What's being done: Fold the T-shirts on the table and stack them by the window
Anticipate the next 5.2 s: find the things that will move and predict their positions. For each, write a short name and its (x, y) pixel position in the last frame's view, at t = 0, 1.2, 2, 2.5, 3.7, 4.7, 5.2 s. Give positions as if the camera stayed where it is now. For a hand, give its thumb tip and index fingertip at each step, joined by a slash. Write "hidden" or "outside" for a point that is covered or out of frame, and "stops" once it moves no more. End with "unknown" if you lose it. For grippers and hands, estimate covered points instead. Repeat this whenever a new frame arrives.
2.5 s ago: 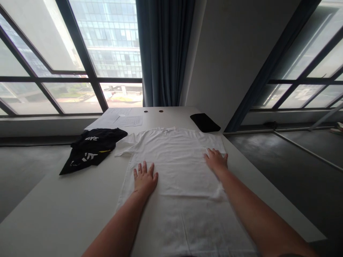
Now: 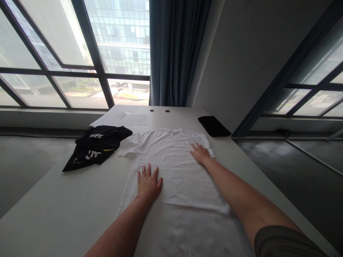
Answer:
white T-shirt: (178, 182) (177, 175) (184, 186) (184, 186) hidden (179, 178) (181, 175)
left hand: (161, 179)/(157, 168) (170, 182)/(172, 170) (179, 196)/(181, 181) (157, 209)/(161, 193) unknown
right hand: (191, 150)/(192, 144) (198, 137)/(200, 133) (208, 184)/(206, 173) (210, 181)/(208, 170) stops

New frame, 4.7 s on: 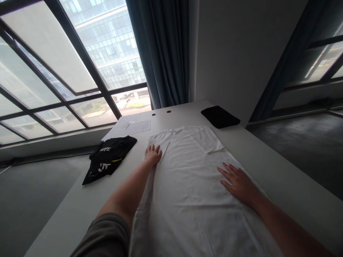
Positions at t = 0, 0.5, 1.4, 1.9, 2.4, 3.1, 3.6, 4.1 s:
white T-shirt: (189, 178) (191, 176) (181, 183) stops
left hand: (161, 151)/(159, 146) (161, 143)/(156, 140) (152, 177)/(146, 168) (148, 184)/(143, 173) (142, 199)/(141, 186) (126, 229)/(127, 209) (120, 224)/(122, 208) (120, 223)/(122, 208)
right hand: (222, 180)/(217, 169) (222, 180)/(217, 169) (219, 178)/(215, 167) (211, 176)/(209, 165) (212, 186)/(209, 173) (247, 208)/(241, 190) (255, 212)/(247, 194) (255, 209)/(248, 194)

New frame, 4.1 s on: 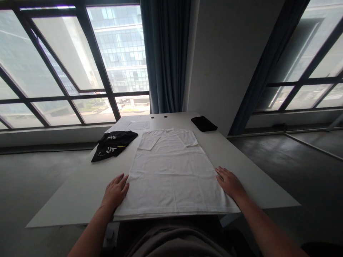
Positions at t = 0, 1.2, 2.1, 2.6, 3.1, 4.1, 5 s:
white T-shirt: (171, 166) (171, 166) (171, 166) (171, 166) (172, 167) (166, 163) (167, 158)
left hand: (127, 184)/(128, 176) (126, 183)/(126, 182) (127, 187)/(125, 191) (127, 187)/(125, 191) (126, 188)/(125, 191) (125, 185)/(126, 189) (121, 201)/(119, 203)
right hand: (218, 176)/(216, 170) (218, 176)/(215, 170) (200, 152)/(199, 148) (200, 149)/(200, 146) (202, 144)/(201, 140) (157, 146)/(159, 142) (139, 140)/(141, 138)

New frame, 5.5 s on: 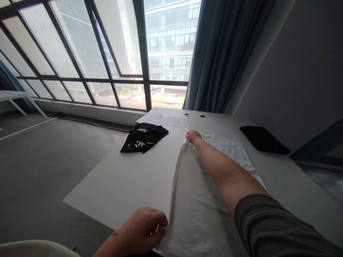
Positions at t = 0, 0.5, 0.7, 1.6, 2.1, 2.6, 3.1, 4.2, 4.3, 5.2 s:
white T-shirt: (212, 186) (217, 187) (216, 185) (215, 183) (215, 183) (215, 183) (217, 180) (212, 182) (211, 182) (212, 179)
left hand: (159, 233)/(162, 233) (198, 234)/(201, 222) (193, 225)/(199, 205) (193, 211)/(197, 195) (191, 209)/(196, 195) (194, 205)/(196, 195) outside (273, 254)/outside (265, 247)/(268, 251) (208, 237)/(216, 240)
right hand: (187, 136)/(187, 137) (198, 148)/(200, 144) (199, 148)/(201, 144) (201, 151)/(201, 145) (269, 219)/(259, 204) (301, 212)/(282, 205) (334, 219)/(313, 200) (256, 163)/(246, 159) (246, 155)/(240, 153) unknown

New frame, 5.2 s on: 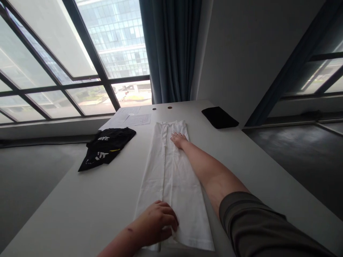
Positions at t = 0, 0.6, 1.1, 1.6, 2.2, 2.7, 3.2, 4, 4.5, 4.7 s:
white T-shirt: (173, 171) (171, 171) (167, 173) (165, 175) (168, 175) (168, 176) (169, 175) (170, 162) stops
left hand: (170, 233)/(176, 234) (171, 241)/(173, 239) (169, 233)/(173, 221) outside/(156, 234) (131, 234)/(144, 224) (134, 233)/(150, 225) (140, 199)/(144, 198) (148, 166)/(150, 166) (146, 167)/(146, 166) (145, 168)/(147, 167)

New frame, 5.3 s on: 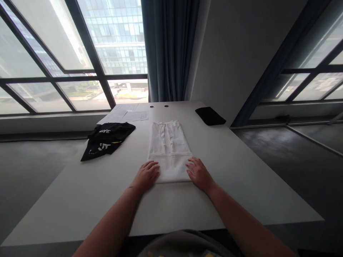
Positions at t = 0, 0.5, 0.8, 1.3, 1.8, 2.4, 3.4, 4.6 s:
white T-shirt: (169, 153) (169, 153) (170, 153) (171, 160) (172, 172) (172, 172) (172, 166) (171, 174)
left hand: (157, 172)/(159, 167) (159, 181)/(163, 170) (147, 184)/(148, 179) (146, 192)/(149, 191) (142, 189)/(143, 191) (153, 147)/(153, 143) (155, 134)/(155, 130) (147, 146)/(151, 145)
right hand: (189, 169)/(185, 164) (187, 178)/(183, 169) (201, 182)/(197, 179) (205, 190)/(200, 190) (205, 195)/(202, 193) (186, 151)/(185, 148) (183, 131)/(180, 129) (194, 149)/(189, 149)

